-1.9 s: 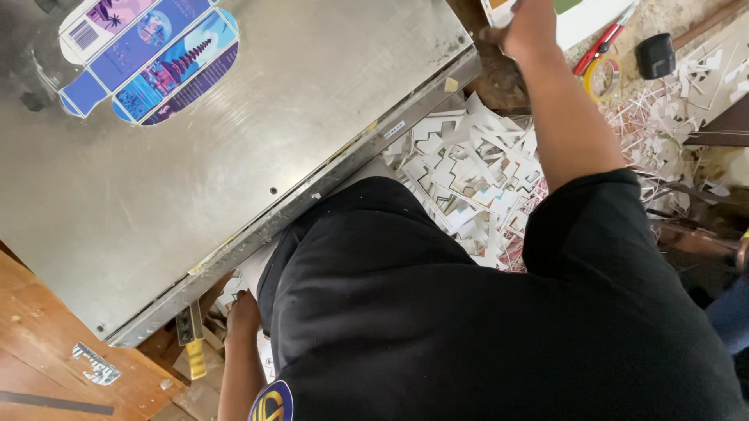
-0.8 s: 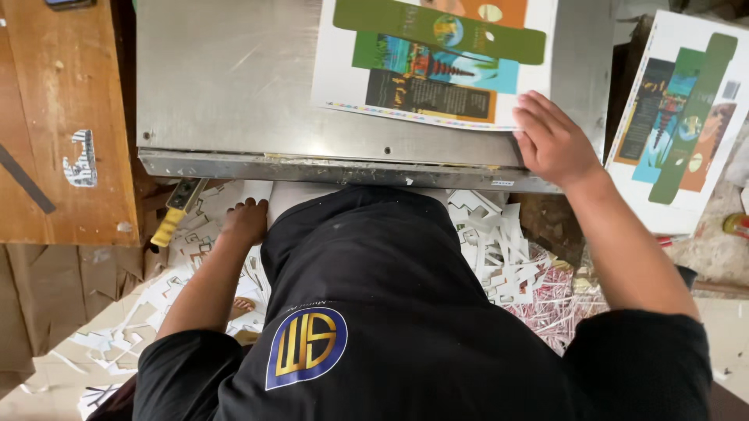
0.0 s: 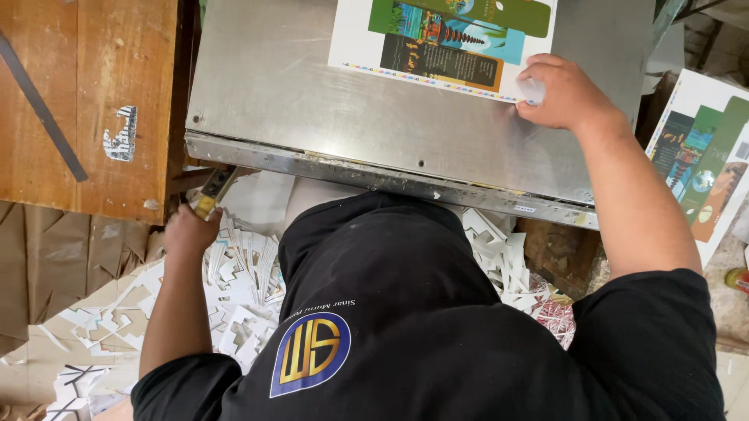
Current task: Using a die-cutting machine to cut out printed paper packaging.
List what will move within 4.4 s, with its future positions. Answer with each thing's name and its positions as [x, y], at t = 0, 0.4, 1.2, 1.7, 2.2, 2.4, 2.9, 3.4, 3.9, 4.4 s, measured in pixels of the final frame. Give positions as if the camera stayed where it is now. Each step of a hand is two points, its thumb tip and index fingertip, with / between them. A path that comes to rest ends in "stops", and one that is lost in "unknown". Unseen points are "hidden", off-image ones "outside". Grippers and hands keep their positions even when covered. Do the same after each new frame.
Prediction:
yellow machine lever: [214, 189] [281, 200] [270, 199] stops
printed packaging sheet: [445, 29] [450, 29] [434, 18] outside outside outside outside outside [500, 39] [489, 134]
left hand: [222, 215]/[191, 220] [277, 211]/[282, 224] [268, 196]/[274, 217] [311, 218]/[333, 169] outside/[397, 248] outside/[454, 227] unknown
right hand: [521, 110]/[518, 87] [515, 115]/[516, 82] [434, 146]/[464, 89] [395, 202]/[413, 145] [428, 208]/[440, 171] [434, 213]/[449, 187] [434, 219]/[446, 186] [501, 164]/[516, 151] [527, 155]/[536, 148] [485, 194]/[479, 189]

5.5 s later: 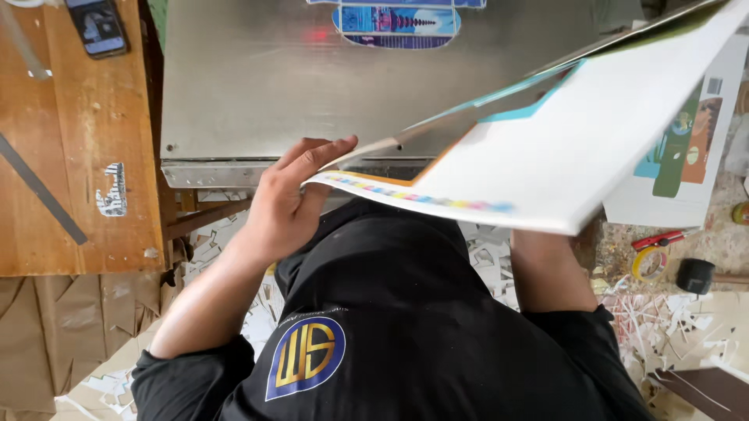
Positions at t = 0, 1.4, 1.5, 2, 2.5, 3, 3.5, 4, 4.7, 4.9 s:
yellow machine lever: [260, 220] [260, 220] [260, 220] [260, 220] [260, 220] [260, 220] [254, 220] [261, 219] [264, 204] [264, 206]
printed packaging sheet: [550, 152] outside [3, 159] [53, 204] [53, 194] stops
printed packaging sheet: [676, 158] [676, 158] [632, 117] [630, 129] [538, 18] [366, 9] [351, 19] [368, 6] hidden hidden
printed packaging sheet: hidden hidden hidden hidden [662, 115] [662, 115] [662, 115] [662, 115] [662, 115] [681, 106]
left hand: [317, 186]/[344, 158] outside/[13, 267] [14, 227]/outside [138, 224]/[97, 217] [225, 221]/[198, 204] [261, 244]/[241, 234] [261, 218]/[234, 203] [258, 221]/[264, 234] [273, 206]/[245, 202] [271, 207]/[243, 199]
right hand: [549, 123]/[579, 68] [621, 130]/[638, 134] [607, 162]/[633, 170] [612, 179]/[615, 186] [620, 153]/[628, 130] [468, 79]/[463, 55] [472, 77]/[477, 37] [474, 76]/[470, 57] [597, 156]/[627, 164] [589, 170]/[612, 172]

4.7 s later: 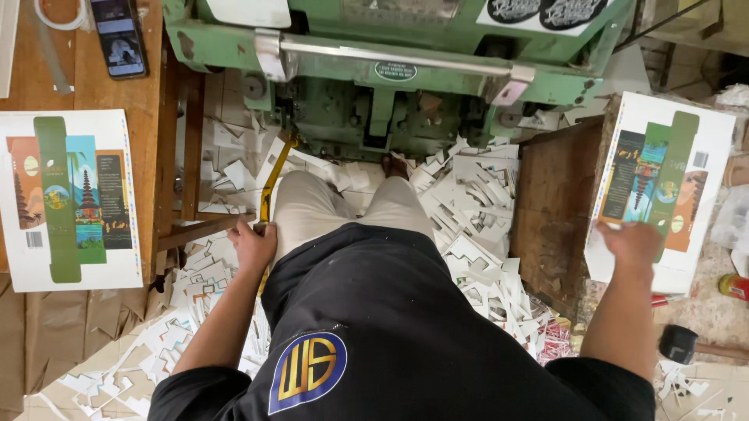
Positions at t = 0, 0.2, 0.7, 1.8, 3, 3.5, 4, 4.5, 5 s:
yellow machine lever: [262, 228] [262, 230] [238, 247] stops
printed packaging sheet: hidden hidden hidden [206, 152] [54, 223] [54, 223] [54, 223] hidden hidden
printed packaging sheet: [661, 187] [663, 189] [671, 184] [379, 41] hidden [311, 89] [132, 154] [59, 224] [55, 225]
printed packaging sheet: hidden hidden hidden [654, 171] [686, 181] [439, 77] [385, 22] [381, 26] [376, 31]
printed packaging sheet: hidden hidden hidden hidden [620, 197] [620, 197] [620, 197] [649, 193] [659, 195]
left hand: [270, 232]/[244, 224] [269, 232]/[243, 221] [321, 202]/[302, 175] [187, 243]/[195, 209] [347, 161]/[339, 129] [387, 178]/[370, 121] [132, 249]/[129, 218] [156, 238]/[119, 236] [304, 174]/[283, 141]
right hand: [591, 217]/[621, 228] [583, 229]/[606, 234] [628, 233]/[622, 241] [474, 90]/[482, 53] [654, 252]/[649, 250] [530, 175]/[530, 152] [478, 86]/[489, 47] [589, 216]/[608, 244] [619, 242]/[609, 245]

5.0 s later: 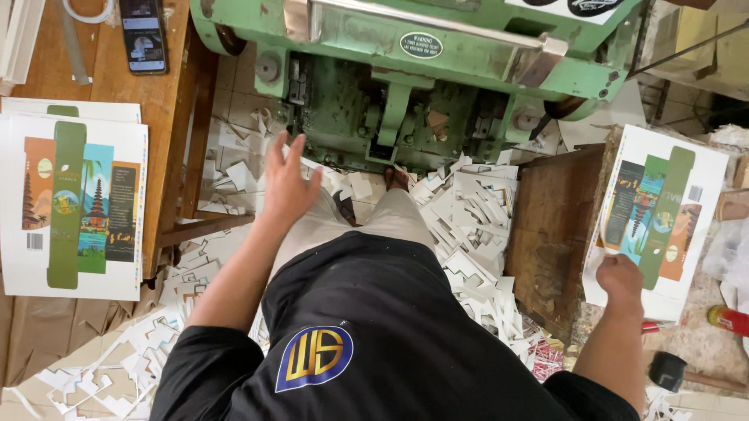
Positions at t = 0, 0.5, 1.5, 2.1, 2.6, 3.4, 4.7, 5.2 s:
printed packaging sheet: [407, 41] [404, 46] [72, 203] [66, 203] [66, 203] [66, 203] hidden hidden
printed packaging sheet: [658, 220] [587, 93] hidden hidden [402, 35] [38, 157] [76, 196] [76, 196]
printed packaging sheet: hidden [657, 225] [657, 225] [655, 218] [602, 97] hidden [418, 38] [324, 166]
printed packaging sheet: hidden hidden hidden hidden [639, 229] [639, 229] [659, 114] [408, 72]
left hand: [317, 175]/[299, 142] [407, 122]/[395, 64] [142, 232]/[113, 223] [340, 182]/[324, 148] [417, 104]/[405, 59] [76, 241]/[62, 208] [453, 119]/[451, 71] [286, 231]/[304, 209]
right hand: [616, 264]/[606, 266] [616, 225]/[625, 200] [582, 192]/[604, 193] [608, 267]/[599, 266] [633, 233]/[643, 210] [524, 115]/[540, 86] [658, 242]/[668, 221] [472, 138]/[470, 121]

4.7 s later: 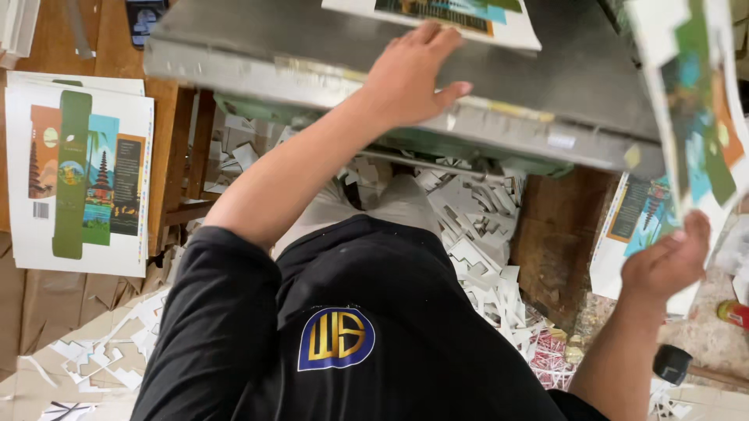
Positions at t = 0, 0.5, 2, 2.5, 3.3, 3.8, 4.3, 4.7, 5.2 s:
printed packaging sheet: [439, 14] [333, 151] [67, 178] [67, 178] hidden hidden hidden hidden hidden
printed packaging sheet: [691, 105] [423, 54] hidden [375, 152] [62, 184] [59, 193] stops
printed packaging sheet: [638, 228] [638, 228] [726, 186] [424, 67] hidden hidden [423, 7] [366, 158] [30, 125]
printed packaging sheet: hidden hidden [658, 210] [658, 210] [666, 217] [669, 215] [655, 108] [418, 65] hidden
left hand: [469, 106]/[470, 53] [292, 216]/[311, 195] [420, 112]/[418, 73] [361, 223]/[360, 177] [165, 211]/[120, 207] [319, 153]/[299, 117] [425, 84]/[421, 37] [340, 234]/[344, 192] [81, 223]/[64, 190]
right hand: [678, 241]/[689, 219] [486, 127]/[485, 108] [693, 270]/[683, 267] [487, 146]/[487, 133] [601, 227]/[615, 254] [610, 259]/[609, 265] [659, 237]/[672, 217] [488, 141]/[489, 127] [538, 104]/[561, 73]

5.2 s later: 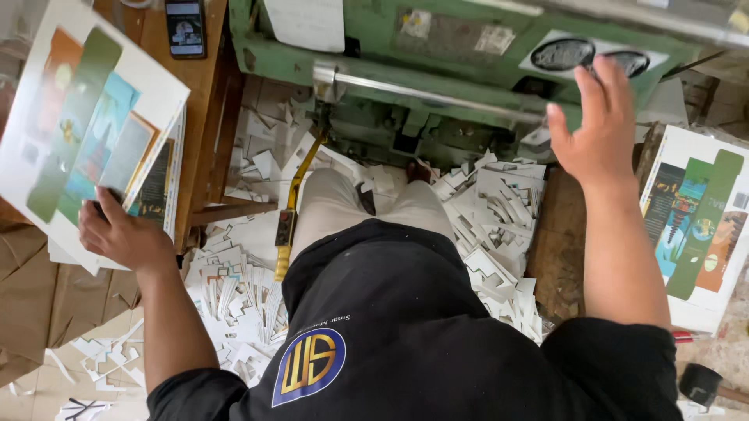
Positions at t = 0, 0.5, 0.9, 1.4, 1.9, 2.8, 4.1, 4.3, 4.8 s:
printed packaging sheet: [88, 129] [102, 181] [102, 181] [102, 181] [102, 181] hidden hidden hidden hidden
printed packaging sheet: hidden hidden hidden [376, 53] [225, 128] [76, 195] [76, 195] hidden hidden
printed packaging sheet: [696, 225] [694, 227] [722, 226] [513, 84] [440, 33] hidden [183, 106] [94, 148] [108, 185]
printed packaging sheet: hidden hidden [679, 220] [679, 220] [679, 220] [691, 224] [447, 15] hidden hidden
left hand: [118, 222]/[105, 192] [230, 188]/[191, 167] [377, 144]/[369, 105] [424, 155]/[413, 100] [186, 216]/[192, 187] [321, 164]/[295, 131] [154, 201]/[156, 175] [136, 230]/[122, 202] [261, 176]/[227, 150]
right hand: [559, 112]/[583, 81] [613, 262]/[630, 270] [676, 277]/[672, 282] [582, 194]/[585, 171] [522, 99]/[534, 67] [633, 270]/[633, 274] [528, 97]/[543, 67] [574, 134]/[597, 113] [613, 265]/[626, 275]

